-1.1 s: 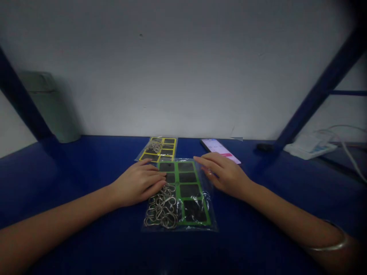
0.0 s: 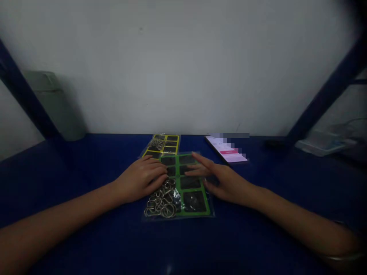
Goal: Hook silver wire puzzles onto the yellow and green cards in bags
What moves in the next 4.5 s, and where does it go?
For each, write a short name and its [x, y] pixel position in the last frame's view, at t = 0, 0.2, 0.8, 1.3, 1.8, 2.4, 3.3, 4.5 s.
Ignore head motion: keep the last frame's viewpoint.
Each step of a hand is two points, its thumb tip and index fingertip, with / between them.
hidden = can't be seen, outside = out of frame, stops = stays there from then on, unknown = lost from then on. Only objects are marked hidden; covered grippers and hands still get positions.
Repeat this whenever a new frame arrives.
green card with black labels: [180, 182] [183, 183] [200, 181] [201, 180] [198, 171] [194, 150] stops
clear plastic bag: [179, 186] [179, 188] [169, 186] [153, 185] [154, 186] [160, 197] [175, 189] [172, 186]
bunch of silver wire puzzles: [161, 200] [164, 199] [148, 194] [139, 190] [140, 190] [143, 198] [158, 193] [165, 189]
left hand: [167, 179]/[170, 176] [164, 190]/[171, 176] [154, 178]/[154, 176] [150, 167]/[143, 172] [151, 163]/[144, 168] [160, 176]/[153, 181] [160, 190]/[173, 173] [162, 174]/[174, 171]
right hand: [204, 182]/[192, 154] [209, 183]/[195, 154] [209, 173]/[207, 141] [226, 179]/[199, 172] [202, 185]/[190, 170] [201, 178]/[192, 160] [202, 182]/[192, 154] [209, 183]/[189, 172]

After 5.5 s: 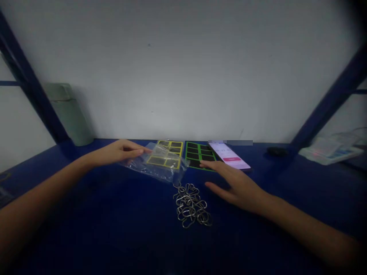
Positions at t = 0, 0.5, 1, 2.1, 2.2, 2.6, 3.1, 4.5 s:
clear plastic bag: [158, 162] [166, 159] [166, 158] [166, 158] [166, 158] [166, 158] [166, 158] [161, 156]
bunch of silver wire puzzles: [191, 205] [193, 210] [191, 209] [193, 207] [193, 207] [194, 209] [194, 208] [201, 218]
left hand: [144, 153]/[151, 154] [158, 164]/[162, 158] stops
right hand: [210, 187]/[201, 164] [202, 246]/[177, 202] [192, 233]/[172, 212] [191, 227]/[177, 211] [191, 227]/[178, 209] [191, 227]/[179, 208] [191, 226]/[182, 213] [200, 243]/[178, 204]

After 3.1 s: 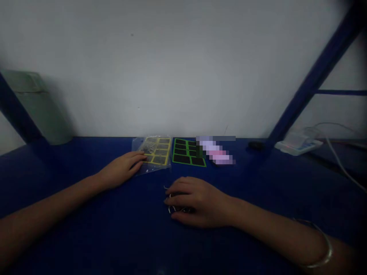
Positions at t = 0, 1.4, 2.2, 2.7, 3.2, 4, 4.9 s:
yellow card with black labels: [156, 150] [156, 150] [152, 152] [151, 152] [149, 150] [175, 170] [182, 180]
clear plastic bag: [152, 155] [146, 154] [135, 146] [136, 145] [135, 145] [143, 148] [143, 148]
clear plastic bag: [156, 150] [156, 150] [150, 154] [149, 154] [146, 152] [174, 172] [182, 183]
bunch of silver wire puzzles: [178, 203] [183, 212] stops
bunch of silver wire puzzles: [149, 146] [149, 146] [146, 146] [146, 145] [145, 144] [163, 166] [166, 168]
left hand: [144, 164]/[148, 159] [148, 172]/[152, 162] [133, 158]/[141, 152] [127, 151]/[135, 151] [125, 152]/[134, 152] [140, 167]/[143, 162] [142, 165]/[148, 157]
right hand: [174, 221]/[166, 209] [183, 236]/[161, 201] [164, 167]/[161, 166] [159, 159]/[151, 155] [154, 158]/[144, 153] [187, 174]/[182, 171] [193, 185]/[180, 174]

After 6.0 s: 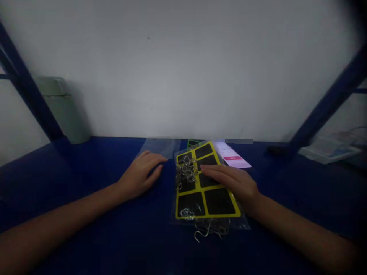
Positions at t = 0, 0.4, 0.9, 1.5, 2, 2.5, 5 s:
yellow card with black labels: [201, 183] [202, 182] [191, 188] [185, 188] [183, 182] [183, 185] [240, 164]
clear plastic bag: [204, 187] [205, 186] [193, 192] [186, 191] [191, 184] [190, 186] [174, 196]
bunch of silver wire puzzles: [187, 171] [185, 169] [184, 171] [178, 174] [177, 170] [178, 169] [175, 178]
left hand: [162, 169]/[169, 163] [167, 180]/[182, 168] [167, 184]/[182, 176] [164, 182]/[179, 174] [161, 181]/[177, 173] [161, 182]/[178, 175] [159, 179]/[169, 173]
right hand: [216, 184]/[203, 173] [216, 181]/[205, 168] [206, 193]/[196, 180] [210, 192]/[192, 180] [219, 169]/[218, 153] [214, 179]/[217, 152] [255, 156]/[246, 139]

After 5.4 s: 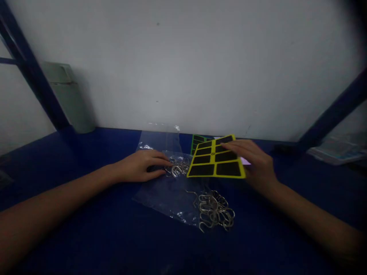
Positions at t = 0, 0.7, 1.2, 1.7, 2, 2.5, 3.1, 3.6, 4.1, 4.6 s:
yellow card with black labels: [214, 157] [204, 155] [203, 152] [200, 149] stops
clear plastic bag: [175, 188] [174, 188] [173, 188] [174, 194] [175, 195] [176, 196] [177, 195] [177, 192] [175, 189] [174, 187]
bunch of silver wire puzzles: [178, 169] [180, 171] [181, 170] [180, 171] [181, 174] [179, 174] [181, 174] [186, 179] stops
left hand: [164, 173]/[175, 167] [164, 174]/[175, 167] [164, 172]/[172, 166] [164, 174]/[168, 171] [165, 174]/[168, 172] [165, 167]/[170, 166] [167, 162]/[173, 162] [169, 158]/[174, 158] stops
right hand: [232, 158]/[222, 148] [210, 181]/[201, 161] [212, 172]/[204, 163] [211, 166]/[203, 158] [213, 166]/[204, 154] [212, 168]/[204, 161] [213, 169]/[203, 162] stops

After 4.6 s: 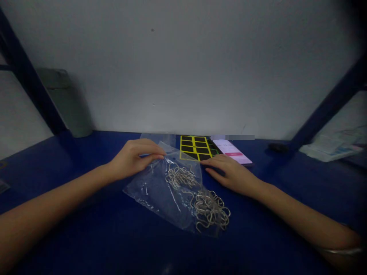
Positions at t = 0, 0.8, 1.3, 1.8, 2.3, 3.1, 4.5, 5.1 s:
yellow card with black labels: [194, 148] [194, 148] [194, 148] [194, 148] [194, 148] [194, 148] [200, 153] [203, 162]
clear plastic bag: [170, 188] [166, 185] [165, 182] [149, 166] [159, 146] [161, 150] [157, 146] [157, 146]
bunch of silver wire puzzles: [182, 177] [182, 176] [183, 178] [184, 185] stops
left hand: [163, 158]/[168, 158] [161, 158]/[166, 158] [160, 152]/[164, 151] [148, 138]/[149, 139] [144, 134]/[143, 133] [158, 160]/[161, 148] [157, 168]/[183, 159] [169, 170]/[171, 167]
right hand: [209, 171]/[199, 165] [208, 172]/[198, 165] [208, 173]/[198, 166] [208, 174]/[199, 168] [208, 174]/[198, 168] [211, 166]/[203, 155] [217, 170]/[202, 160] [229, 176]/[200, 162]

